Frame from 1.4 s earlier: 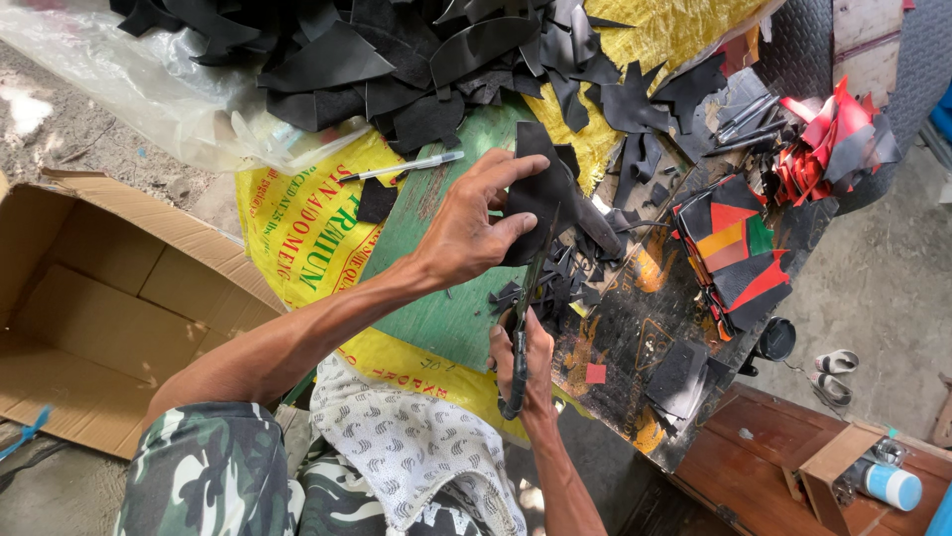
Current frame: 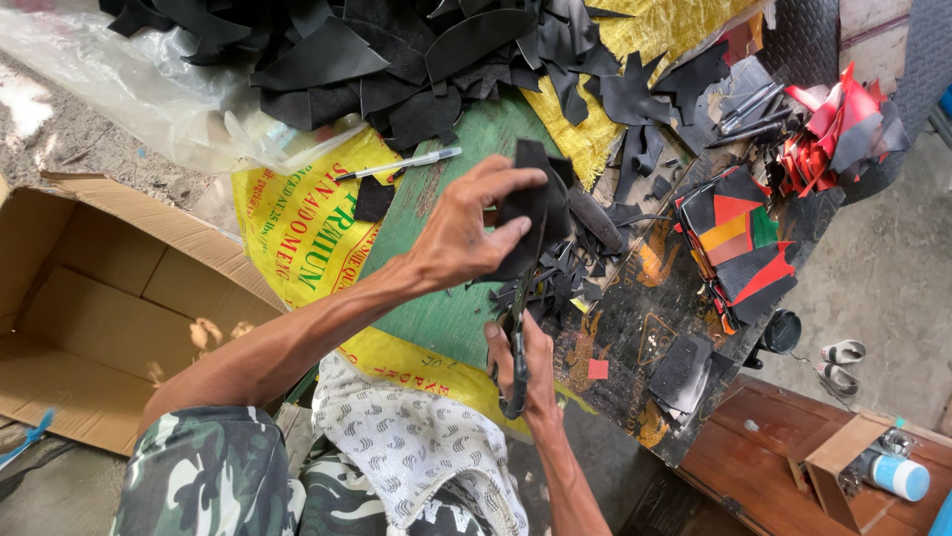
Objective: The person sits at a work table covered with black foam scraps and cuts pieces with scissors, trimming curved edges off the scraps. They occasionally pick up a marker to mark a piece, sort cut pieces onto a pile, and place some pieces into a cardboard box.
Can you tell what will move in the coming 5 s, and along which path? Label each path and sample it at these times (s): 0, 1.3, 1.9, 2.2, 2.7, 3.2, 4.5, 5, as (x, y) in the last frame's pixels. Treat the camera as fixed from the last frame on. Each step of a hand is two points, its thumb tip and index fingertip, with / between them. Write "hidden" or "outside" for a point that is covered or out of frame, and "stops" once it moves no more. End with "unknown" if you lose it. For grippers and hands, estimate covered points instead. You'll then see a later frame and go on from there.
black-handled scissors: (521, 316) (525, 310) (532, 314) (529, 314) (534, 308) (525, 309) (551, 306) (601, 265)
long curved black foam piece: (533, 208) (529, 230) (525, 256) (523, 259) (475, 240) (485, 246) (505, 193) (517, 230)
left hand: (524, 226)/(542, 180) (530, 232)/(545, 191) (530, 256)/(547, 219) (528, 261)/(545, 226) (513, 220)/(517, 190) (527, 233)/(510, 223) (504, 192)/(494, 151) (504, 231)/(495, 217)
right hand: (489, 324)/(498, 334) (494, 324)/(495, 338) (505, 316)/(501, 326) (505, 318)/(501, 337) (495, 333)/(504, 336) (492, 329)/(498, 331) (512, 322)/(513, 330) (556, 262)/(557, 277)

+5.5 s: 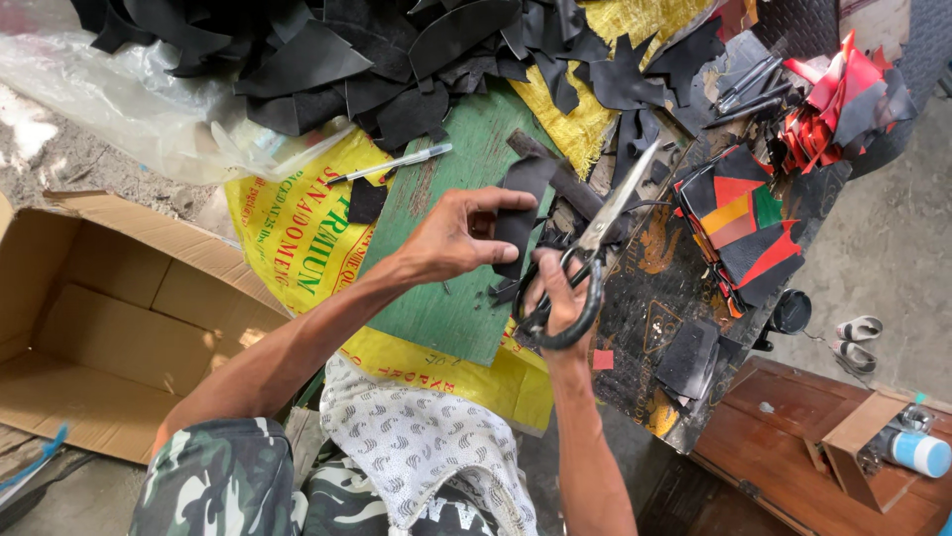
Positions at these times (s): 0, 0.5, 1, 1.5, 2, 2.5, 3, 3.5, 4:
black-handled scissors: (585, 250) (570, 256) (528, 314) (522, 306) stops
long curved black foam piece: (518, 217) (513, 209) (513, 164) (525, 176) stops
left hand: (511, 258)/(533, 203) (508, 239)/(524, 186) (513, 213)/(527, 146) (523, 224)/(541, 155) (522, 226)/(538, 159) (521, 224)/(537, 157) (520, 225)/(534, 159) (519, 227)/(535, 162) (522, 215)/(533, 158)
right hand: (546, 260)/(534, 258) (515, 276)/(514, 276) (498, 358)/(495, 334) (491, 330)/(495, 331) (495, 332)/(497, 336) (495, 331)/(499, 338) (501, 338)/(499, 341) (499, 332)/(496, 343) (497, 330)/(497, 349)

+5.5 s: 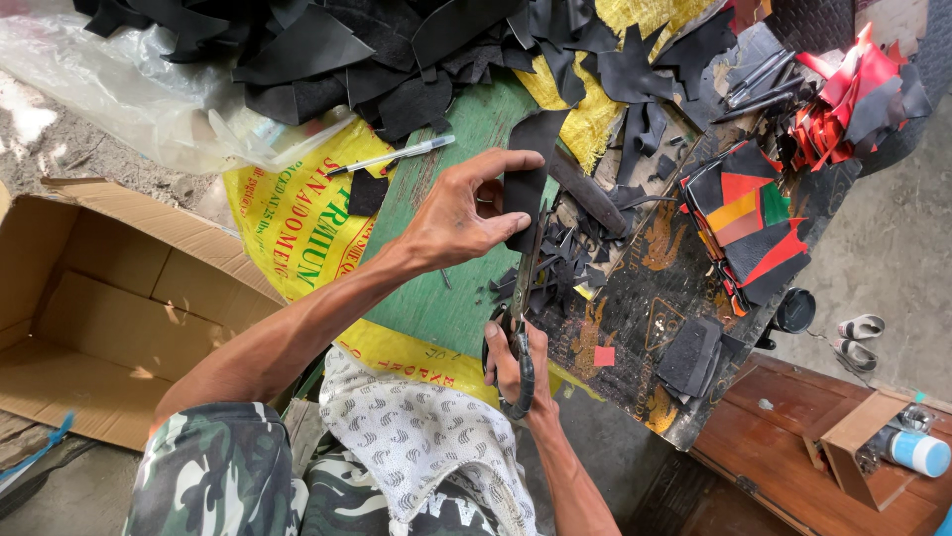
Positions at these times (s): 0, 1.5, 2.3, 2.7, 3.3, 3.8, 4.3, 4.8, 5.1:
black-handled scissors: (518, 305) (543, 297) (523, 304) (524, 305) (523, 308) (524, 308) (521, 312) (532, 325) (530, 325)
long curved black foam piece: (527, 182) (519, 216) (526, 222) (528, 223) (528, 224) (529, 224) (528, 231) (535, 252) (536, 255)
left hand: (524, 223)/(541, 160) (522, 232)/(535, 167) (527, 237)/(544, 173) (527, 237)/(546, 177) (531, 239)/(546, 179) (531, 239)/(546, 178) (525, 230)/(540, 184) (536, 249)/(551, 203) (535, 249)/(549, 204)
right hand: (492, 325)/(490, 342) (508, 331)/(504, 311) (501, 336)/(501, 339) (502, 330)/(501, 338) (503, 328)/(501, 341) (502, 327)/(503, 347) (495, 329)/(497, 347) (508, 329)/(505, 331) (508, 329)/(505, 332)

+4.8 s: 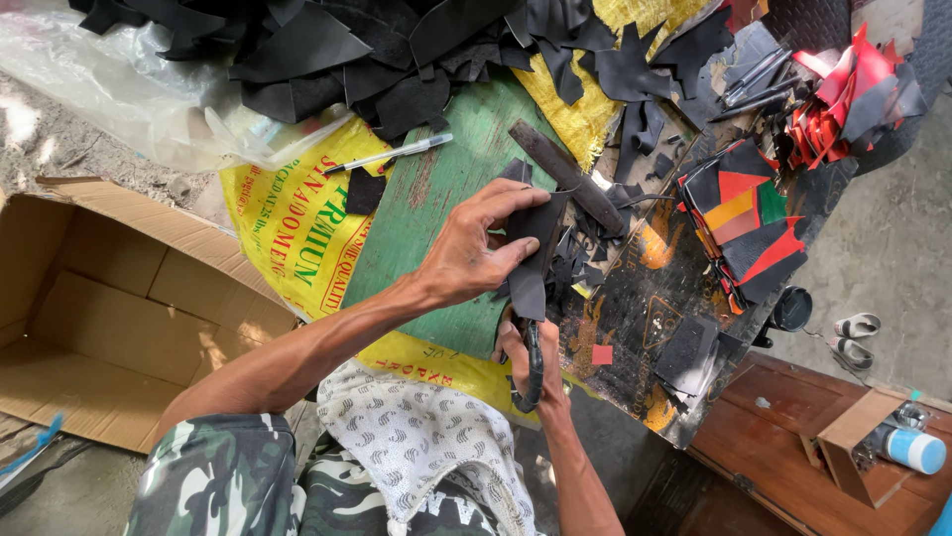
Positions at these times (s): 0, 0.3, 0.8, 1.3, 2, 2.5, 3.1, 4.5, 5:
black-handled scissors: (530, 323) (528, 323) (526, 323) (538, 314) (560, 294) (607, 240) (619, 222) (592, 203) (525, 265)
long curved black foam piece: (533, 250) (533, 253) (532, 257) (533, 284) (503, 256) (512, 263) (517, 217) (494, 150) (505, 113)
left hand: (533, 247)/(548, 201) (532, 247)/(546, 202) (534, 249)/(546, 204) (537, 275)/(551, 232) (508, 215)/(493, 205) (498, 238)/(492, 222) (515, 259)/(527, 223) (525, 190)/(512, 126) (535, 160)/(521, 84)
right hand: (505, 327)/(503, 330) (506, 328)/(503, 330) (501, 317)/(499, 347) (505, 320)/(500, 331) (507, 312)/(515, 318) (552, 264)/(555, 263) (570, 232)/(558, 235) (539, 220)/(538, 219) (495, 286)/(500, 282)

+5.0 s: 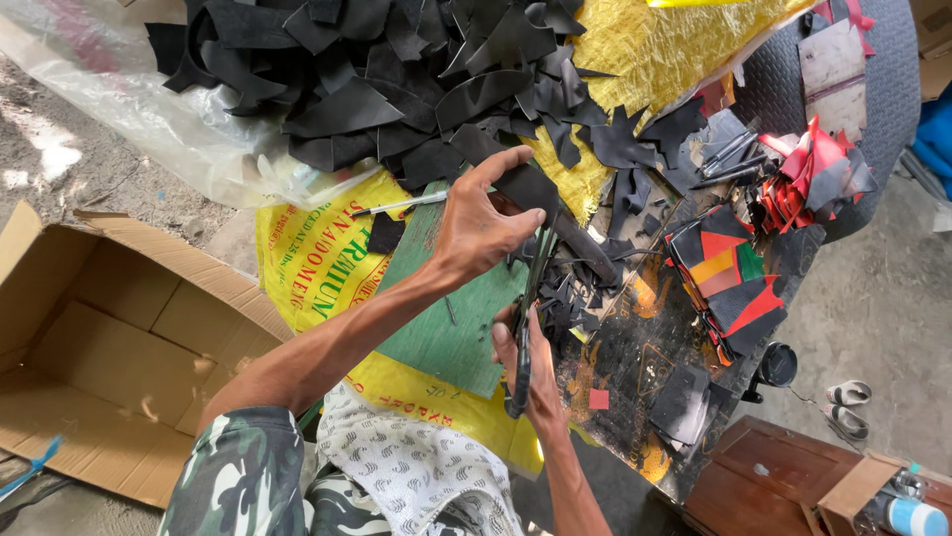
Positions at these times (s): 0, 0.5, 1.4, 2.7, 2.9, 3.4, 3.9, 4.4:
black-handled scissors: (527, 308) (530, 304) (528, 308) (586, 332) (591, 321) stops
long curved black foam piece: (513, 176) (516, 187) (513, 192) (378, 220) (375, 208) (489, 251) (498, 272) (500, 288)
left hand: (538, 216)/(527, 153) (543, 230)/(533, 168) (538, 234)/(531, 174) (407, 237)/(393, 201) (399, 219)/(389, 183) (496, 251)/(503, 229) (485, 250)/(505, 249) (491, 277)/(515, 275)
right hand: (498, 328)/(502, 326) (501, 312)/(504, 318) (505, 323)/(502, 334) (565, 373)/(588, 355) (510, 284)/(523, 263) (511, 266)/(524, 244) (504, 288)/(504, 250) (504, 287)/(505, 274)

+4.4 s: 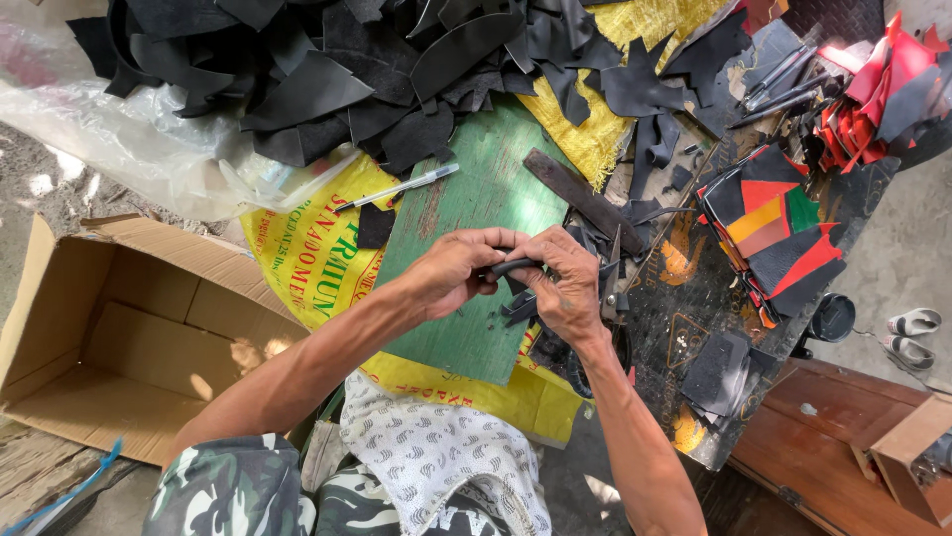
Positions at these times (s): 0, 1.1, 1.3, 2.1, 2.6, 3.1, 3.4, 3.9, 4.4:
long curved black foam piece: (509, 268) (485, 213) (482, 202) (483, 204) (470, 205) (466, 207) (463, 209) hidden hidden
white pen: (400, 188) (423, 156) (445, 188) (444, 187) (434, 191) (421, 165) (424, 185) (412, 170) (414, 168)
long dark brown template strip: (583, 199) (583, 199) (583, 199) (610, 174) (503, 201) (499, 211) stops
left hand: (499, 255)/(526, 250) (406, 181)/(413, 161) (454, 203)/(453, 174) (442, 206)/(459, 171) (425, 204)/(437, 131) (433, 201)/(434, 162) (437, 214)/(447, 177) (424, 198)/(434, 169) (423, 186)/(428, 173)
right hand: (513, 269)/(512, 256) (498, 237)/(494, 211) (481, 221)/(477, 195) (596, 204)/(629, 171) (513, 237)/(511, 205) (509, 246)/(508, 215) (510, 237)/(495, 208) (495, 232)/(483, 211) (491, 231)/(479, 209)

